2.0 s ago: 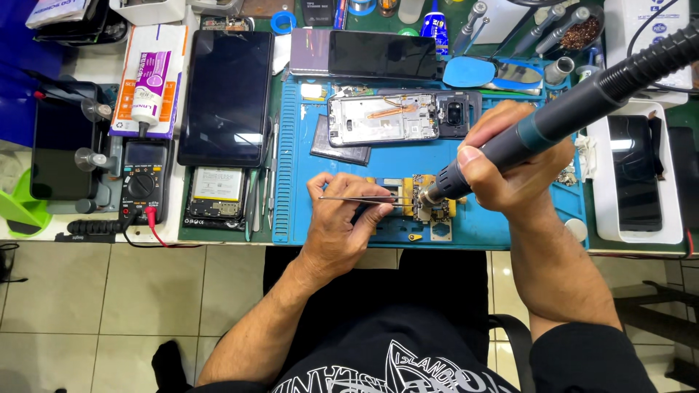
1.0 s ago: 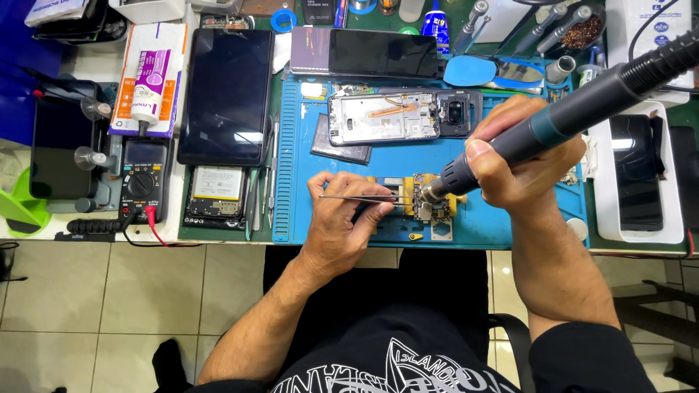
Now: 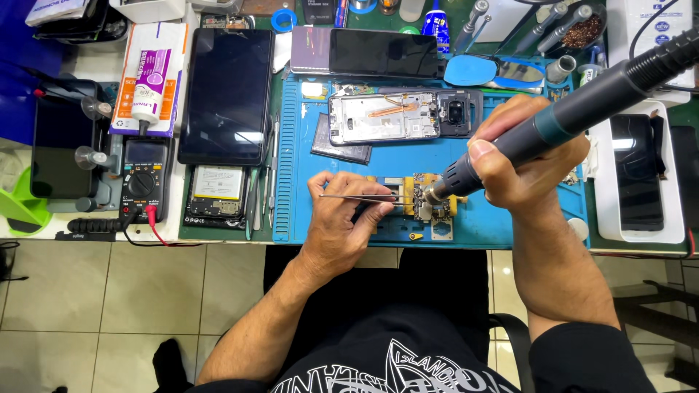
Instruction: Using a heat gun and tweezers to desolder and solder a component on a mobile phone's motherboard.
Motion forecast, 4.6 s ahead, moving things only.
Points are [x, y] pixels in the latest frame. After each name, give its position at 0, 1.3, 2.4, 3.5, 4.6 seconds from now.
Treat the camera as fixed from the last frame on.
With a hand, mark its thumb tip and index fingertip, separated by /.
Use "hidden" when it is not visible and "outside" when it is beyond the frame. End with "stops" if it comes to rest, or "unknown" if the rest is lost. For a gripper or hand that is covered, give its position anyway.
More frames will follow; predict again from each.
metal tweezers: [366, 199] [362, 196] [410, 269] [413, 264] [413, 263]
left hand: [391, 205]/[390, 196] [387, 203]/[386, 194] [412, 238]/[416, 238] [416, 234]/[416, 235] [416, 232]/[417, 234]

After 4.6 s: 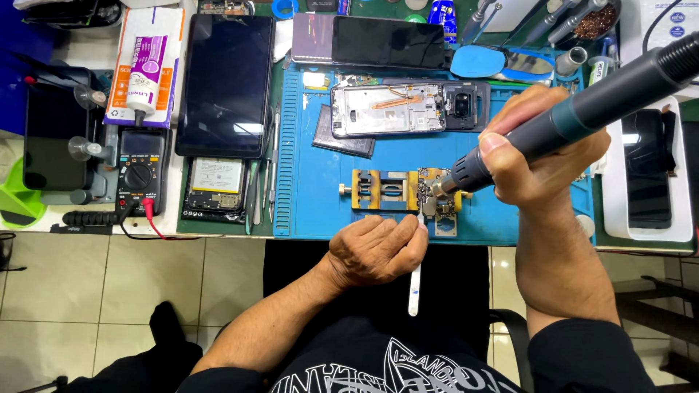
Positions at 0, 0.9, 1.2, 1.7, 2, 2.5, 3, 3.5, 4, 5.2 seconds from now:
metal tweezers: [417, 261] [417, 261] [417, 261] [417, 261] [417, 261] [416, 262] [417, 261] [400, 249] [382, 132] [426, 123]
left hand: [421, 229]/[421, 231] [421, 229]/[421, 231] [421, 230]/[421, 230] [421, 229]/[422, 231] [419, 231]/[421, 231] [421, 229]/[421, 231] [419, 231]/[421, 231] [417, 229]/[413, 223] [399, 152]/[398, 159] [431, 148]/[419, 161]

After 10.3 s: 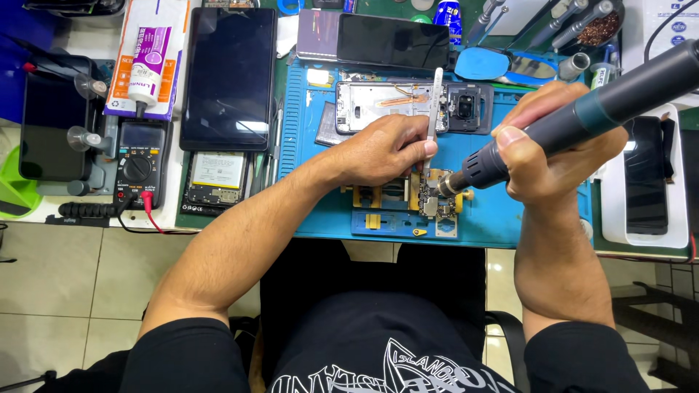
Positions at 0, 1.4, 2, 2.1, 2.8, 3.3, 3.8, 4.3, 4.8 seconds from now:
dark grey heat gun with teal band: [591, 115] [608, 113] [603, 116] [600, 117] [610, 119] [605, 119] [606, 119] [606, 119] [553, 130]
metal tweezers: [433, 122] [367, 196] [374, 211] [374, 211] [376, 210] [376, 210] [376, 210] [376, 211] [363, 211]
left hand: [436, 146]/[419, 158] [391, 199]/[388, 190] [394, 210]/[393, 201] [394, 208]/[393, 199] [397, 207]/[394, 197] [397, 208]/[394, 197] [397, 208]/[394, 197] [397, 209]/[394, 198] [384, 200]/[381, 194]
right hand: [505, 127]/[521, 125] [518, 128]/[531, 122] [515, 127]/[529, 123] [512, 132]/[528, 127] [520, 130]/[532, 124] [517, 131]/[527, 126] [516, 132]/[529, 127] [517, 132]/[531, 126] [476, 135]/[491, 131]

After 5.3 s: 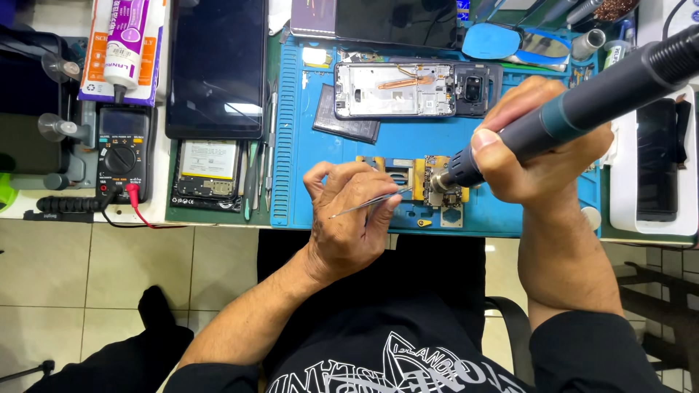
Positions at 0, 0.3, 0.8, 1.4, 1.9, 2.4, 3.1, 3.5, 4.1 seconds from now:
dark grey heat gun with teal band: [559, 121] [560, 120] [556, 127] [552, 133] [558, 125] [554, 128] [554, 125] [547, 127] [543, 133]
left hand: [394, 194]/[393, 190] [397, 194]/[396, 190] [402, 194]/[401, 190] [402, 193]/[401, 189] [405, 195]/[403, 191] [405, 194]/[402, 192] [404, 197]/[402, 193] [408, 200]/[404, 193] [411, 202]/[406, 195]

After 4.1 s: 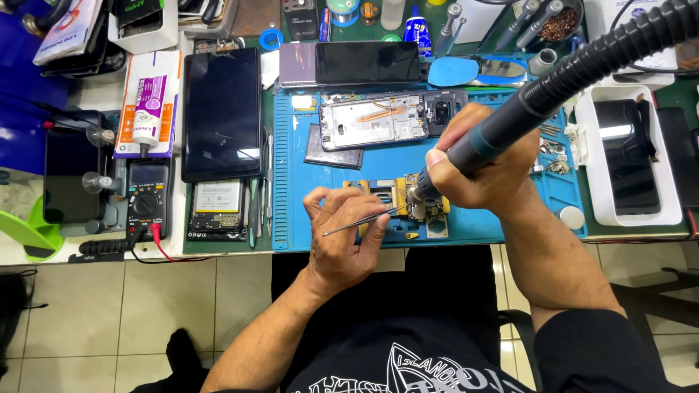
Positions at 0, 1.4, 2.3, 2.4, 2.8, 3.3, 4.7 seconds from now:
dark grey heat gun with teal band: [487, 143] [529, 142] [525, 144] [524, 143] [515, 147] [516, 143] [506, 141]
right hand: [429, 148]/[443, 150] [464, 138]/[478, 147] [461, 142]/[476, 150] [458, 139]/[473, 147] [451, 146]/[465, 153] [454, 147]/[468, 147] [445, 145]/[459, 144]

